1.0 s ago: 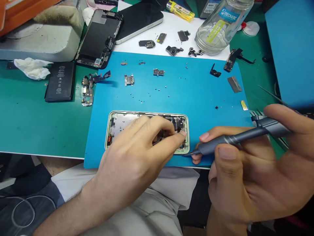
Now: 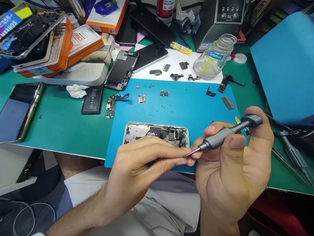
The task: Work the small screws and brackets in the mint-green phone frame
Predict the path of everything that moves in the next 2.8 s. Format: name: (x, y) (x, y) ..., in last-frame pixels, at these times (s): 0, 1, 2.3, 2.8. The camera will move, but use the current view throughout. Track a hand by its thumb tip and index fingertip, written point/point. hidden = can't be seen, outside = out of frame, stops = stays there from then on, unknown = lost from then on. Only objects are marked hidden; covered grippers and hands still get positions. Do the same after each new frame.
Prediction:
gray precision screwdriver: (225, 135) (232, 135) (228, 135) (226, 135)
left hand: (185, 161)/(199, 155) (181, 160)/(199, 149) (181, 164)/(200, 152) (179, 164)/(200, 156)
right hand: (232, 130)/(249, 108) (233, 132)/(262, 111) (232, 132)/(255, 108) (230, 134)/(248, 103)

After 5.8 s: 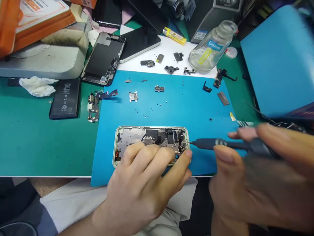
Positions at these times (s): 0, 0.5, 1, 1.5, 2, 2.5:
gray precision screwdriver: (233, 145) outside (298, 121) (281, 130) (223, 129) (226, 130)
left hand: (185, 163)/(191, 156) (132, 181)/(152, 177) (117, 175)/(142, 180) (152, 164)/(164, 147) (176, 152)/(185, 139) (169, 151)/(182, 147)
right hand: (211, 138)/(260, 120) (278, 130)/outside (266, 116)/outside (300, 124)/outside (229, 122)/(249, 98) (225, 126)/(256, 100)

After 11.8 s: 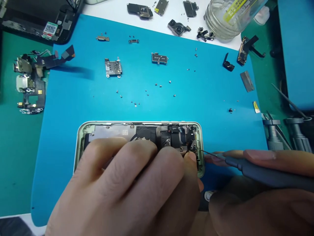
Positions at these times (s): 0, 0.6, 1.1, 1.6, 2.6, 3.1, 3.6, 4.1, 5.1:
left hand: (195, 171)/(182, 176) (191, 166)/(195, 163) (192, 190)/(193, 170) (191, 184)/(206, 171) unknown

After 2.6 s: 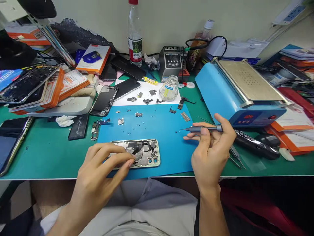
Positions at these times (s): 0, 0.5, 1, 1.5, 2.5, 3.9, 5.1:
gray precision screwdriver: (201, 129) (196, 134) (158, 130) (155, 130) (151, 129) hidden hidden
left hand: (124, 156)/(132, 158) (134, 157)/(141, 146) (138, 147)/(141, 138) (132, 145)/(135, 139) (133, 148)/(132, 140) (152, 152)/(153, 144) (152, 152)/(153, 143)
right hand: (202, 128)/(211, 114) (193, 131)/(209, 111) (156, 127)/(170, 105) (152, 127)/(163, 106) (146, 126)/(159, 108) unknown

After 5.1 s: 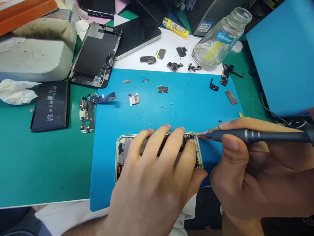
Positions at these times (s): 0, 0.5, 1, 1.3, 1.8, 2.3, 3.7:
gray precision screwdriver: hidden hidden (257, 138) (280, 140) outside (312, 124) (256, 133)
left hand: (199, 159)/(193, 141) (200, 160)/(193, 141) (201, 158)/(192, 141) (205, 168)/(196, 144) (151, 177)/(162, 151) (175, 175)/(175, 146) (202, 170)/(222, 152)

